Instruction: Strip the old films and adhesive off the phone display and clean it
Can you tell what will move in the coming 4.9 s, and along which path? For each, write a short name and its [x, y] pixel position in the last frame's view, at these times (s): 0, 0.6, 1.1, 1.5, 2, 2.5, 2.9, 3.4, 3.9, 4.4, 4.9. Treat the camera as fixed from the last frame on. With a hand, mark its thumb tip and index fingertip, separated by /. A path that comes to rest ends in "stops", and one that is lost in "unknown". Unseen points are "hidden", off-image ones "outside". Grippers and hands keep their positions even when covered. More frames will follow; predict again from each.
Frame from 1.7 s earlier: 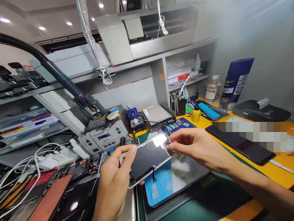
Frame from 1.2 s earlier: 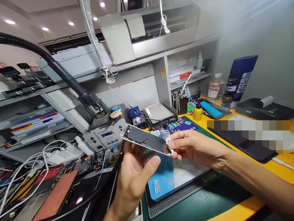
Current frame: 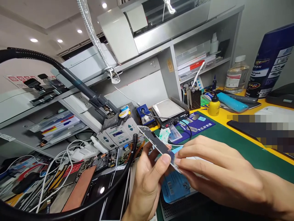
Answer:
phone display panel: [159, 146] [163, 148] [167, 147] [167, 149] [166, 150] [166, 150] [166, 149] [165, 150] [162, 149] stops
white plastic display bezel: [159, 147] [163, 150] [167, 148] [167, 150] [166, 151] [166, 151] [166, 151] [164, 151] [162, 151] stops
left hand: [166, 153]/[164, 142] [172, 159]/[165, 135] [183, 178]/[172, 139] [184, 184]/[172, 138] [186, 183]/[176, 138] [189, 191]/[174, 136] [190, 195]/[176, 138] [182, 196]/[172, 141] [184, 198]/[177, 150] [188, 202]/[180, 149] [188, 198]/[179, 149]
right hand: [185, 168]/[178, 167] [187, 178]/[179, 180] [188, 175]/[178, 174] [188, 176]/[177, 175] [189, 176]/[179, 178] [189, 174]/[180, 179] [186, 172]/[179, 179] [184, 182]/[178, 185] [191, 194]/[182, 188] stops

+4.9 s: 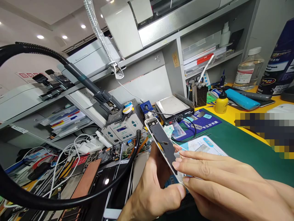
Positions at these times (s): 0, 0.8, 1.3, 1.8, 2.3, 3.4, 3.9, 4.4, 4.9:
phone display panel: [164, 146] [161, 145] [167, 161] [167, 168] [169, 169] [182, 156] [186, 152] [186, 153] [181, 159]
white plastic display bezel: [164, 148] [161, 148] [168, 163] [171, 170] [172, 169] [180, 162] [182, 167] [182, 169] [175, 188]
left hand: [191, 194]/[183, 146] [172, 163]/[173, 145] [180, 199]/[180, 139] [175, 212]/[174, 145] unknown
right hand: [194, 189]/[184, 185] [198, 179]/[182, 180] [186, 154]/[179, 148] [188, 161]/[178, 159] [188, 156]/[191, 161] [188, 166]/[184, 164] [188, 169]/[187, 175] [187, 171]/[182, 174] [186, 184]/[183, 192]

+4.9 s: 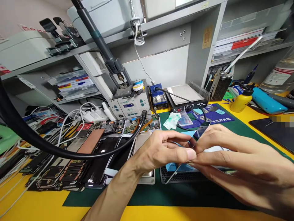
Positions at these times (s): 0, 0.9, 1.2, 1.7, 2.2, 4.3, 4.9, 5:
phone display panel: [195, 140] [191, 146] [190, 145] [185, 147] [188, 146] [169, 141] [170, 137] [170, 137]
white plastic display bezel: [183, 163] [185, 165] [184, 166] [186, 169] [183, 164] [182, 150] [191, 150] [192, 150]
left hand: [197, 157]/[195, 141] [197, 154]/[194, 140] [196, 159]/[194, 140] [194, 165]/[196, 139] [194, 163]/[192, 140] [182, 129]/[181, 138] [173, 126]/[185, 142] [172, 125]/[185, 141]
right hand: [197, 162]/[194, 167] [201, 174]/[197, 177] [202, 174]/[201, 179] [205, 180]/[206, 184] [208, 178]/[204, 171] [185, 171]/[179, 178] [188, 182]/[186, 187] [190, 186]/[188, 189]

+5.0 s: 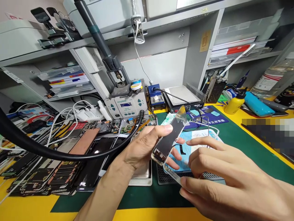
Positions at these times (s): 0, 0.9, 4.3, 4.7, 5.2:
phone display panel: [169, 138] [166, 133] [157, 131] [163, 133] [167, 136]
white plastic display bezel: [191, 150] [193, 138] [173, 132] [166, 144] [179, 148]
left hand: [171, 125]/[183, 141] [163, 136]/[175, 127] [165, 125]/[162, 118] [175, 126]/[170, 120] [179, 128]/[174, 119]
right hand: [189, 186]/[187, 189] [200, 166]/[198, 171] [197, 143]/[191, 147] [189, 146]/[180, 134] [193, 148]/[184, 136]

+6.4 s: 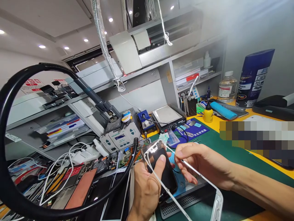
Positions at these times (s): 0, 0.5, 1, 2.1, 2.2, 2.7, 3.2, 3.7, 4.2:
phone display panel: [162, 171] [163, 174] [164, 181] [161, 178] [161, 177] [168, 175] [168, 167] [158, 160] [169, 173]
white plastic display bezel: [183, 183] [196, 187] [199, 172] [203, 137] [197, 144] [190, 153] [195, 143] [197, 129] [202, 133]
left hand: [168, 153]/[170, 151] [174, 162]/[170, 155] [168, 157]/[174, 164] [170, 163]/[177, 169] [171, 163]/[178, 169] [152, 148]/[175, 150] [155, 148]/[184, 155] [152, 146]/[167, 147] [171, 157]/[162, 150]
right hand: [177, 154]/[181, 162] [172, 149]/[170, 157] [180, 135]/[179, 142] [188, 129]/[185, 131] [179, 145]/[176, 142] [169, 138]/[185, 143] [171, 132]/[186, 139] [186, 114]/[183, 127] [200, 104]/[220, 121]

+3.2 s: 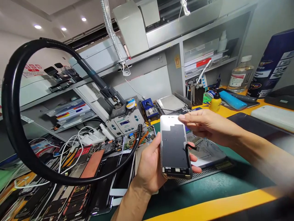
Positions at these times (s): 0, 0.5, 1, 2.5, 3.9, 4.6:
phone display panel: [175, 147] [164, 142] [173, 154] [175, 166] stops
white plastic display bezel: [202, 128] [206, 113] [210, 119] [187, 156] [182, 150] [172, 141]
left hand: [161, 131]/[190, 139] [158, 130]/[173, 131] [175, 141]/[166, 135] [161, 132]/[168, 135] [173, 138]/[178, 145] [171, 137]/[174, 144]
right hand: [179, 116]/[193, 125] [197, 97]/[191, 113] [212, 89]/[231, 107] [175, 128]/[176, 137] [178, 122]/[179, 121] [172, 146]/[178, 152]

